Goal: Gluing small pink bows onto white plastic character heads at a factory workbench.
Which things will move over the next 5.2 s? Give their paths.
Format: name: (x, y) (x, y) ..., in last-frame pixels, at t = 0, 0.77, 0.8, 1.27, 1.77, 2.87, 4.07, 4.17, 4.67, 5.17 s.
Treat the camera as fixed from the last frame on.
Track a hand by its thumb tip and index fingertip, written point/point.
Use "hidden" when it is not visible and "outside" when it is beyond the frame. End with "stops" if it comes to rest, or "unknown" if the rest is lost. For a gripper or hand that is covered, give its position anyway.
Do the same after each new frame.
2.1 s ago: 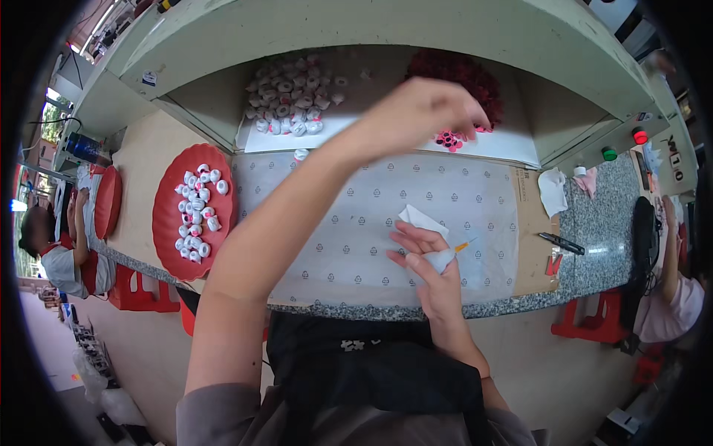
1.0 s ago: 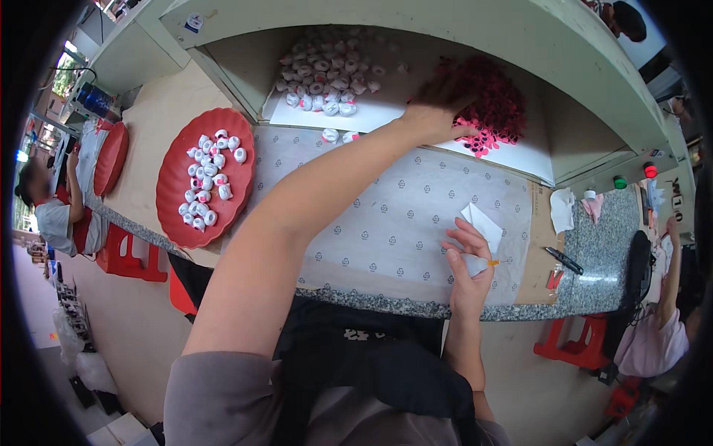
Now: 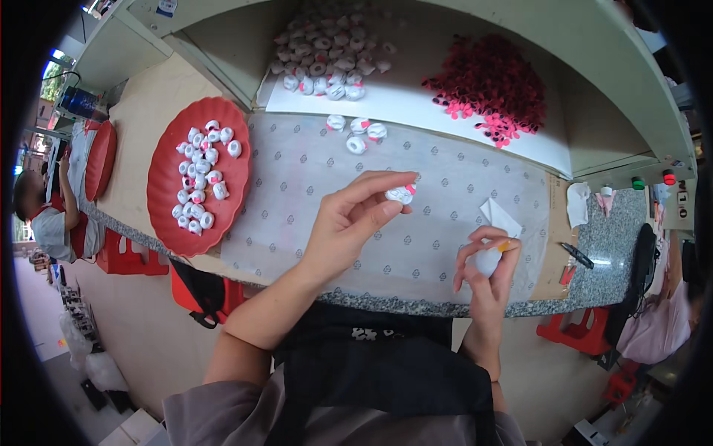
translucent glue bottle with orange needle tip: (489, 259) (485, 308) (481, 311) (459, 314) (459, 317) (460, 319) (445, 98) (447, 97) (479, 259) (465, 263)
white plastic character head: (401, 194) (372, 240) (373, 241) (380, 242) (390, 241) (394, 250) (322, 212) (323, 211) (373, 224) (398, 248)
small pink and black bow piece: hidden hidden hidden hidden hidden hidden hidden hidden (430, 245) (409, 256)
left hand: (399, 209)/(412, 179) (383, 256)/(380, 214) (384, 257)/(381, 216) (391, 261)/(389, 221) (397, 262)/(397, 223) (404, 266)/(407, 232) (340, 231)/(329, 192) (342, 228)/(333, 189) (385, 241)/(382, 203) (396, 259)/(403, 234)
right hand: (471, 268)/(490, 244) (467, 330)/(519, 291) (456, 334)/(513, 297) (416, 336)/(485, 311) (416, 331)/(483, 313) (416, 331)/(487, 318) (444, 102)/(449, 89) (447, 104)/(451, 89) (434, 250)/(442, 240) (417, 261)/(430, 254)

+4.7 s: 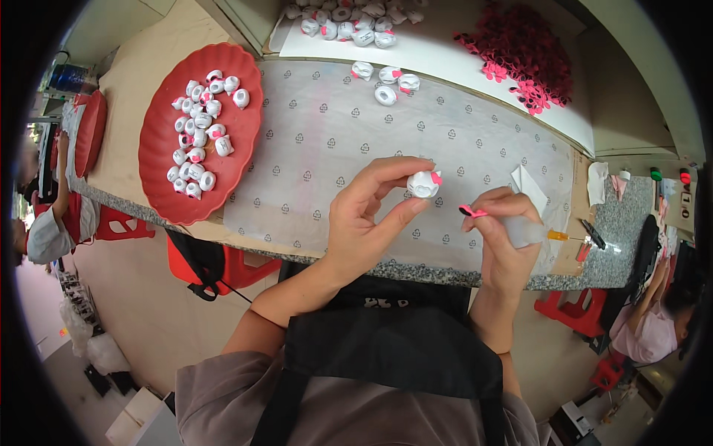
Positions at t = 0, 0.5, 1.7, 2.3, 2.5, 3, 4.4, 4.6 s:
translucent glue bottle with orange needle tip: (524, 231) (507, 234) (484, 234) (486, 234) (486, 229) (484, 244) (548, 276) (527, 295)
white plastic character head: (423, 184) (441, 210) (441, 220) (442, 224) (440, 217) (434, 237) (230, 113) (230, 113)
white plastic character head: (409, 83) (409, 83) (409, 83) (409, 83) (409, 83) (409, 83) (445, 201) (439, 202)
small pink and black bow piece: (471, 212) (448, 222) (437, 230) (439, 234) (436, 226) hidden hidden hidden
left hand: (422, 204)/(422, 161) (432, 225)/(446, 198) (424, 232)/(440, 204) (432, 242)/(440, 210) (429, 236)/(436, 205) (429, 257)/(438, 228) (434, 215)/(437, 181) (432, 222)/(433, 174)
right hand: (475, 217)/(486, 207) (456, 228)/(470, 222) (440, 234)/(445, 199) (444, 238)/(447, 204) (441, 233)/(449, 200) (439, 257)/(451, 221) (534, 288)/(572, 252) (480, 315)/(549, 290)

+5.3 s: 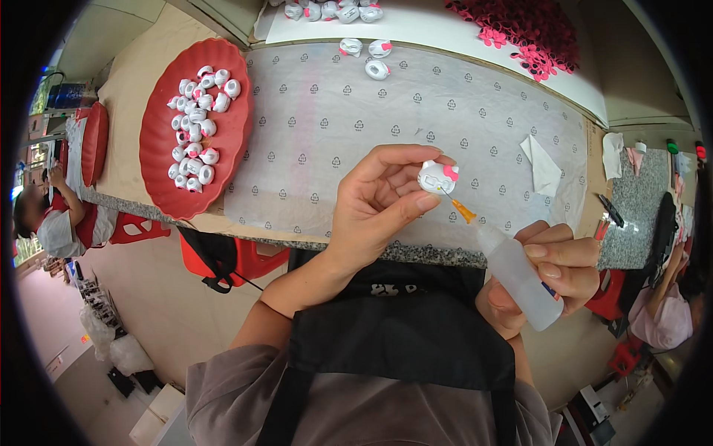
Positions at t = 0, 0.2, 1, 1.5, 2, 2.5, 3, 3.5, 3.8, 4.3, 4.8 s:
translucent glue bottle with orange needle tip: (520, 280) (523, 282) (524, 290) (516, 288) (527, 268) (493, 32) (441, 31) (523, 20) (557, 114) (514, 195) (525, 206)
white plastic character head: (440, 179) (441, 180) (444, 183) (446, 194) (441, 180) (339, 133) (337, 144) (373, 140) (400, 148) (452, 186) (440, 176)
small pink and black bow piece: hidden hidden hidden hidden hidden hidden hidden hidden (504, 95) (462, 161) (477, 175)
right hand: (490, 302)/(549, 272) (494, 299)/(552, 271) (487, 308)/(551, 288) (470, 305)/(544, 290) (484, 279)/(552, 259) (481, 42)/(488, 21) (462, 34)/(449, 19) (490, 17)/(496, 26) (512, 96)/(517, 97) (479, 170)/(487, 156) (483, 184)/(484, 170)

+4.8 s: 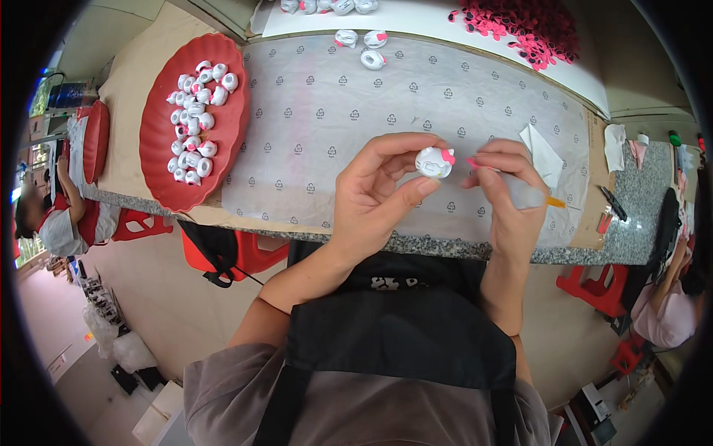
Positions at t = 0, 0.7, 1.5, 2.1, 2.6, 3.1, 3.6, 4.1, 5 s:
translucent glue bottle with orange needle tip: (524, 194) (504, 199) (500, 204) (500, 202) (498, 205) (481, 217) (475, 204) (472, 190) (505, 196)
white plastic character head: (435, 162) (444, 171) (448, 193) (449, 184) (444, 193) (427, 212) (419, 203) (416, 183) hidden
small pink and black bow piece: (474, 163) (444, 183) (446, 204) (446, 193) hidden hidden hidden hidden hidden
left hand: (433, 187)/(427, 140) (437, 189)/(440, 162) (434, 205)/(442, 181) (433, 199)/(445, 167) (432, 208)/(441, 178) (416, 225)/(422, 202) (412, 218)/(416, 194) (415, 200)/(416, 173) (355, 40)/(356, 28)
right hand: (480, 172)/(481, 158) (456, 187)/(469, 183) (447, 211)/(453, 171) (448, 198)/(453, 162) (450, 209)/(452, 173) (434, 230)/(432, 197) (427, 222)/(426, 189) (427, 203)/(423, 174) (469, 203)/(492, 137)

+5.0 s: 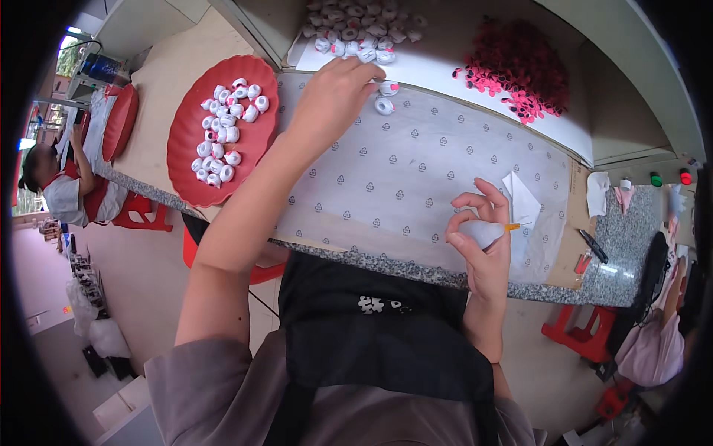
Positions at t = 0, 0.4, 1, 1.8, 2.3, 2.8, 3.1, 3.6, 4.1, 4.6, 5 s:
translucent glue bottle with orange needle tip: (481, 233) (484, 246) (517, 231) (487, 282) (483, 284) (486, 289) (483, 288) (482, 288) (478, 287) (473, 288) (530, 236)
white plastic character head: (389, 88) (387, 95) (413, 170) (421, 200) (423, 204) (424, 208) (424, 209) (424, 210) (426, 214) (425, 212) (389, 170)
left hand: (373, 88)/(376, 78) (385, 99)/(382, 86) (412, 175)/(416, 158) (418, 222)/(423, 176) (419, 226)/(427, 184) (420, 228)/(428, 190) unknown
right hand: (449, 236)/(476, 183) (453, 252)/(482, 199) (511, 248)/(530, 213) (447, 299)/(512, 281) (445, 306)/(504, 282) (448, 301)/(510, 290) (454, 301)/(505, 291) (443, 296)/(508, 289) (441, 299)/(503, 291) (434, 301)/(498, 291) (503, 237)/(546, 225)

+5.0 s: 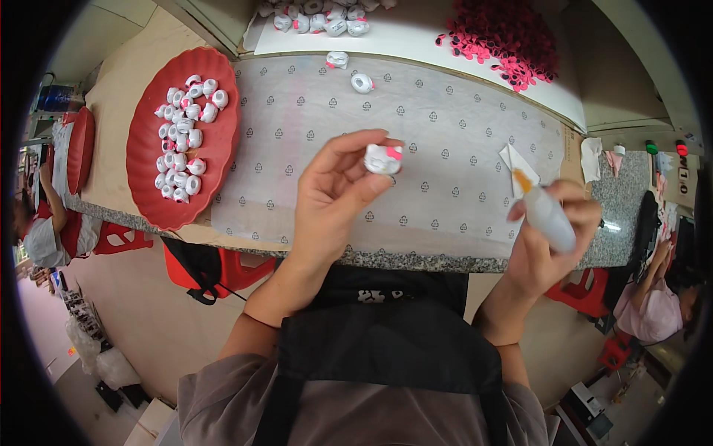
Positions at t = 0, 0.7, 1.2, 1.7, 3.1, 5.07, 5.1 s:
translucent glue bottle with orange needle tip: (548, 219) (448, 34) (454, 33) (515, 215) (482, 222) (472, 193) (474, 195)
white plastic character head: (383, 158) (351, 153) (352, 150) (400, 168) (434, 216) hidden hidden
small pink and black bow piece: hidden hidden hidden (458, 200) (433, 227) hidden hidden
left hand: (393, 185)/(387, 136) (358, 177)/(347, 131) (357, 172)/(345, 126) (404, 192)/(397, 151) (418, 231)/(433, 201) (267, 114)/(255, 85) (305, 109)/(301, 78)
right hand: (521, 223)/(562, 205) (441, 36)/(451, 27) (441, 37)/(443, 26) (461, 208)/(473, 199) (436, 232)/(440, 198) (446, 201)/(467, 140) (453, 205)/(473, 145)

